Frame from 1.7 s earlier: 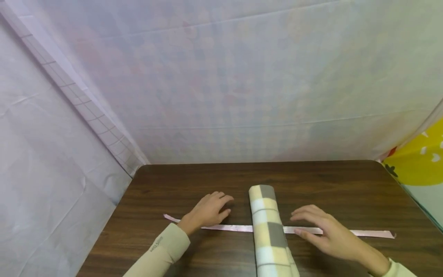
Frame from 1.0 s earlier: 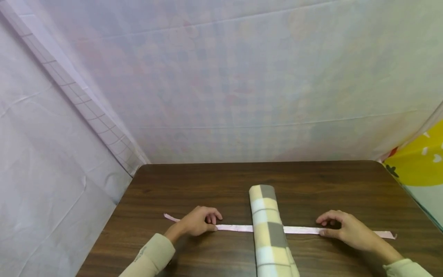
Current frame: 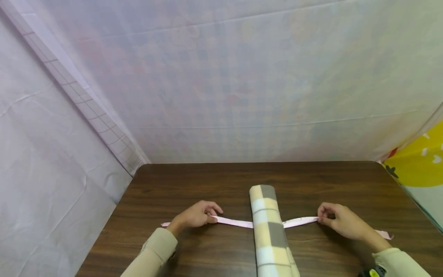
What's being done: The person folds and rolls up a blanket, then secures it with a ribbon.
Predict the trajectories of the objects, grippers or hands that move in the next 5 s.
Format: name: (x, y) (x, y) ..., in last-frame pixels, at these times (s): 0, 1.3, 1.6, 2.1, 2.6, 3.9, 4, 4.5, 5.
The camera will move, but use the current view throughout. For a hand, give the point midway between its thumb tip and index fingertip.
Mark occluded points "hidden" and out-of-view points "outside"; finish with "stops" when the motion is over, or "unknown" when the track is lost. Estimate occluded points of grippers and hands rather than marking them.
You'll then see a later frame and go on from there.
pink ribbon: (286, 225) (248, 224) (248, 224) (266, 225) (270, 223) (271, 223) (271, 224) (270, 220) (239, 262)
left hand: (227, 215) (230, 218) (230, 219) (230, 218) (230, 218) (243, 195) (249, 194) (287, 205) (315, 228)
right hand: (322, 217) (280, 217) (262, 227) (244, 255) (249, 252) (254, 250) stops

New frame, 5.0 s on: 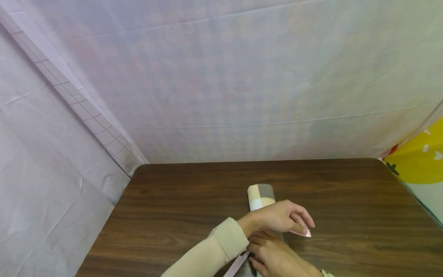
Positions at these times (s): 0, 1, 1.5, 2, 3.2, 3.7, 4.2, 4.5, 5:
pink ribbon: (238, 263) (267, 222) (264, 220) (263, 221) (265, 223) (267, 222) (269, 223) stops
left hand: (314, 228) (268, 206) (258, 217) (261, 217) (260, 219) (265, 215) (267, 216) (270, 211) (271, 211)
right hand: (253, 252) (255, 254) (254, 252) (276, 217) (278, 220) (278, 221) (278, 223) (278, 226) (279, 228)

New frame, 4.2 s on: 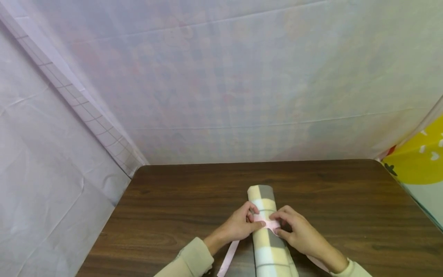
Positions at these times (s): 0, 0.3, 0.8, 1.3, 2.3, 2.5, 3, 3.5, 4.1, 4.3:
right hand: (277, 223) (277, 226) (278, 227) (278, 222) (277, 220) (276, 219) (278, 214) (278, 214) (288, 206) (293, 204)

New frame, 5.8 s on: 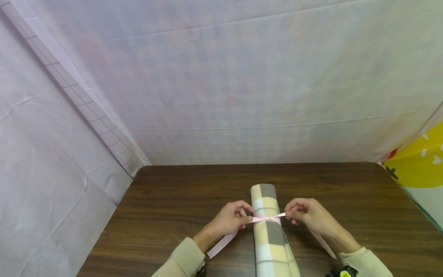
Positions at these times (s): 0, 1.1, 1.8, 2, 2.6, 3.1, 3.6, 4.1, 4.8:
left hand: (260, 214) (256, 220) (261, 225) (266, 218) (271, 214) (275, 211) (273, 214) stops
right hand: (292, 213) (294, 220) (290, 222) (289, 222) (290, 222) (302, 216) (294, 204) (279, 186) (261, 184)

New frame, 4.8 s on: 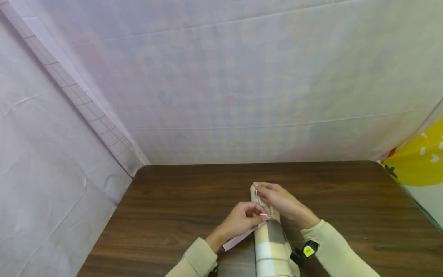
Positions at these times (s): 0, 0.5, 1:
right hand: (260, 183) (255, 187) (271, 194)

